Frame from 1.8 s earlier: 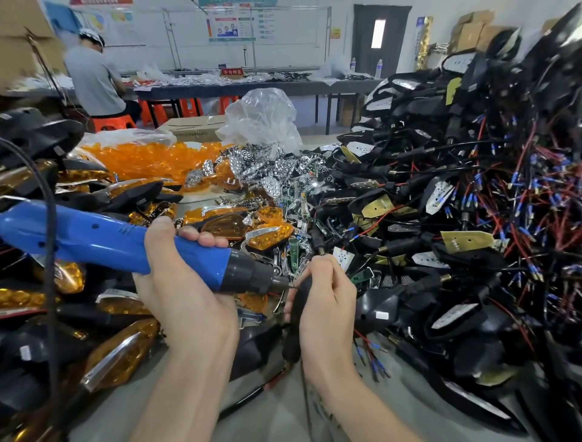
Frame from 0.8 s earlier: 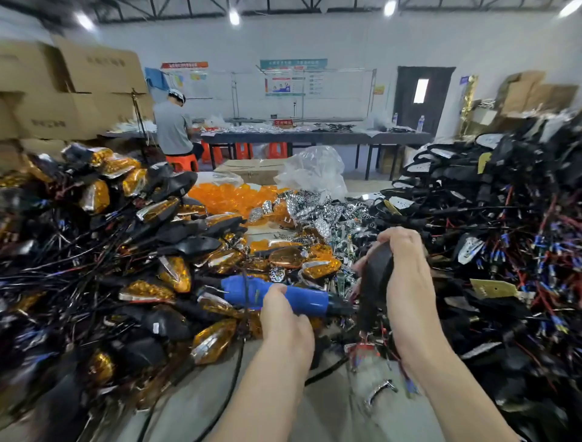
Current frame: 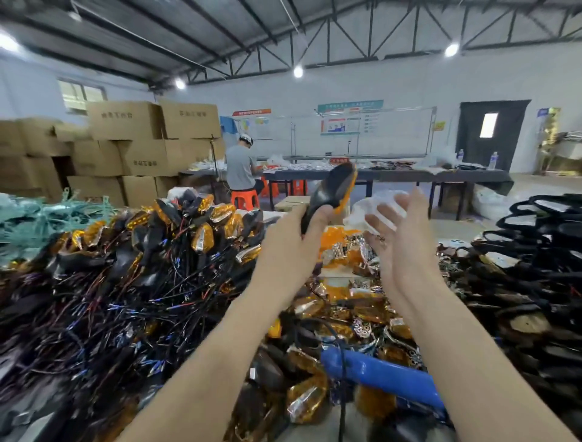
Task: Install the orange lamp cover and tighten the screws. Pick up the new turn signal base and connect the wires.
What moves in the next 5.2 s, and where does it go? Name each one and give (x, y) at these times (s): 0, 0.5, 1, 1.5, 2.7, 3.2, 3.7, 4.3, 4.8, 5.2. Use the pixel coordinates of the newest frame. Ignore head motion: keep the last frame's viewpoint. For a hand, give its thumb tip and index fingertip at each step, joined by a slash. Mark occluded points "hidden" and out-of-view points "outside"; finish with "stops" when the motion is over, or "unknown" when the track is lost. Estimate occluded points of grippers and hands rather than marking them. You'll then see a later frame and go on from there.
black turn signal with orange cover: (333, 191) (212, 206) (244, 225) hidden hidden hidden hidden hidden hidden hidden
black turn signal base with LED board: hidden hidden hidden (525, 321) (523, 326) (519, 221) (571, 191) (515, 360) (511, 356) (502, 360)
left hand: (331, 204)/(326, 226) (225, 218)/(217, 210) (287, 226)/(280, 206) (417, 335)/(415, 306) (412, 306)/(415, 301) (444, 287)/(446, 277) (458, 290)/(481, 306) (420, 371)/(421, 363) (436, 386)/(429, 371) (450, 376)/(440, 364)
right hand: (412, 189)/(388, 189) (427, 253)/(416, 252) (453, 282)/(445, 277) (469, 309)/(459, 302) (547, 332)/(518, 298) (504, 225)/(509, 210) (565, 174)/(560, 177) (504, 344)/(503, 338) (500, 341)/(491, 333) (491, 345)/(481, 336)

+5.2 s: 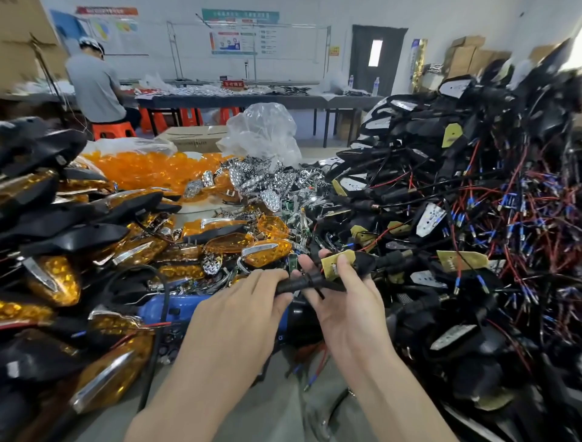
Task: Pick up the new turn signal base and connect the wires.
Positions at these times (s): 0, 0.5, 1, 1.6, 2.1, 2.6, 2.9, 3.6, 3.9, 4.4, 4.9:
black turn signal base with LED board: (344, 267) (338, 270) (329, 270) (298, 272) (292, 269) (298, 262) (309, 269) (332, 274) (328, 276) (307, 284) (305, 283)
left hand: (289, 299)/(283, 287) (293, 302)/(287, 284) (297, 299)/(286, 285) (278, 278)/(280, 276) (267, 274)/(270, 282) (286, 293)/(297, 277) (294, 305)/(307, 283) (308, 313)/(298, 273) (310, 305)/(310, 284) (296, 298)/(291, 292) (295, 301)/(290, 289)
right hand: (337, 254)/(329, 245) (331, 256)/(324, 250) (321, 260)/(313, 251) (271, 291)/(278, 264) (274, 281)/(271, 259) (292, 268)/(275, 253) (301, 270)/(287, 269) (336, 261)/(323, 254) (331, 267)/(317, 261) (300, 286)/(289, 260) (294, 291)/(295, 263)

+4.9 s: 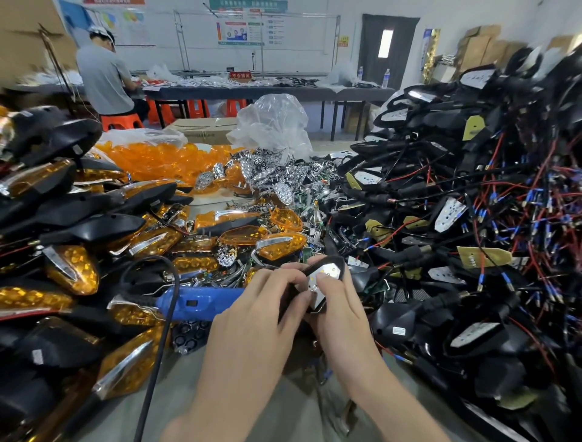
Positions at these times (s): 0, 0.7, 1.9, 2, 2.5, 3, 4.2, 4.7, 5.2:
black turn signal base with LED board: (323, 277) (326, 271) (329, 273) (330, 273) (326, 278) (327, 275) (330, 268) (336, 268) (360, 268)
left hand: (315, 295)/(309, 283) (324, 286)/(313, 268) (322, 298)/(332, 275) (323, 298)/(330, 280) (323, 300)/(330, 283) (322, 301)/(332, 281) (327, 311)/(335, 279) (325, 301)/(333, 269) (247, 262)/(249, 264)
right hand: (312, 285)/(310, 257) (313, 273)/(311, 258) (323, 265)/(310, 255) (333, 261)/(312, 253) (331, 257)/(310, 255) (329, 258)/(312, 261) (328, 262)/(306, 258) (326, 262)/(313, 259) (357, 251)/(349, 245)

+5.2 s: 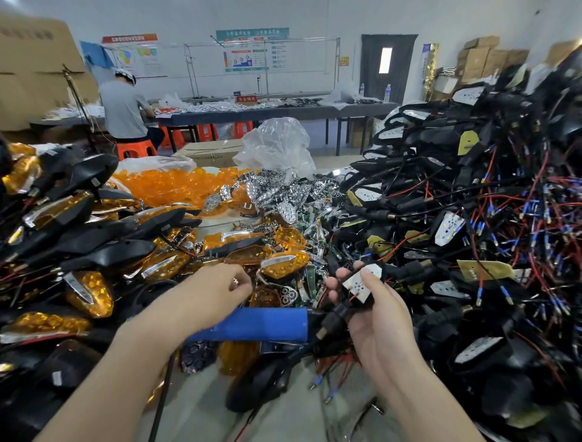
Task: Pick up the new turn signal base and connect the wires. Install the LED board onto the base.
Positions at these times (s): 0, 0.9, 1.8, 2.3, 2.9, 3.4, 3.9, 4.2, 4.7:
chrome reflector insert: (287, 295) (287, 295) (287, 295) (287, 295) (287, 295) (282, 289) (289, 261) (284, 293) (313, 319)
left hand: (253, 282)/(254, 283) (231, 296)/(246, 286) (228, 300)/(244, 302) (235, 286)/(243, 285) (247, 271)/(250, 275) (275, 278)/(276, 275) (277, 261)/(279, 246) (295, 300)/(296, 284) (332, 327)/(317, 320)
right hand: (358, 268)/(349, 262) (353, 270)/(343, 264) (347, 273)/(338, 268) (354, 268)/(347, 262) (357, 267)/(352, 261) (358, 268)/(354, 260) (357, 266)/(352, 257) (360, 265)/(356, 257) (360, 267)/(353, 261)

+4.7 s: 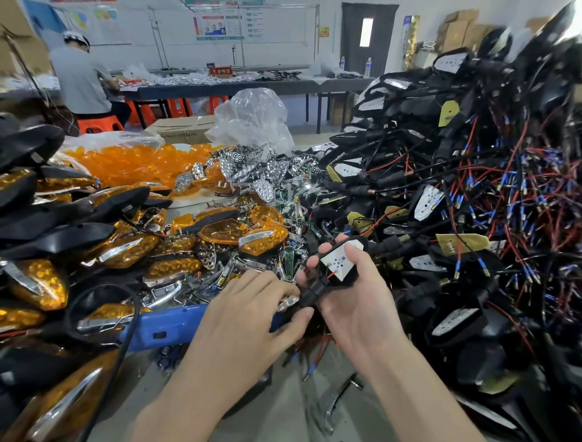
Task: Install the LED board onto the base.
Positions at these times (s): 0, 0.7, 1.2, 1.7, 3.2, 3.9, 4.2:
black turn signal base with LED board: (340, 262) (335, 257) (335, 256) (338, 255) (343, 249) (345, 253) (346, 254)
chrome reflector insert: (287, 302) (206, 268) (219, 245) (270, 264) (320, 259) (326, 256) (328, 256)
left hand: (310, 308)/(295, 301) (225, 244)/(244, 269) (235, 245)/(246, 219) (301, 290)/(289, 249) (323, 278)/(301, 232) (326, 274)/(307, 230) (306, 264)/(314, 226)
right hand: (338, 244)/(331, 239) (333, 243)/(322, 239) (332, 242)/(322, 238) (337, 239)/(321, 230) (322, 247)/(314, 238) (335, 240)/(306, 236) (335, 238)/(312, 233)

